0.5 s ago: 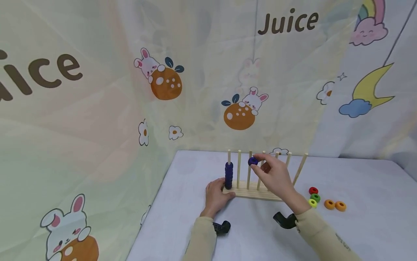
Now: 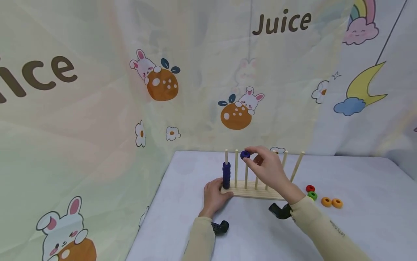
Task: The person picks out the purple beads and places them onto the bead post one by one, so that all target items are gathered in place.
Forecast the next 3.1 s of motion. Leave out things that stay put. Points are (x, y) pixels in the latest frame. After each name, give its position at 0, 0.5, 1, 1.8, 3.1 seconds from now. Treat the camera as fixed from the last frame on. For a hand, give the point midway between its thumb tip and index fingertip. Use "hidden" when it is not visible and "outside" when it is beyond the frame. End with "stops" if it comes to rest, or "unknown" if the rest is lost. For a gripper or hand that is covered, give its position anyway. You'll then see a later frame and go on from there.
purple bead: (245, 154) (238, 150) (231, 147) (227, 151) (226, 161)
right hand: (247, 156) (239, 152) (232, 148) (227, 152) (291, 192)

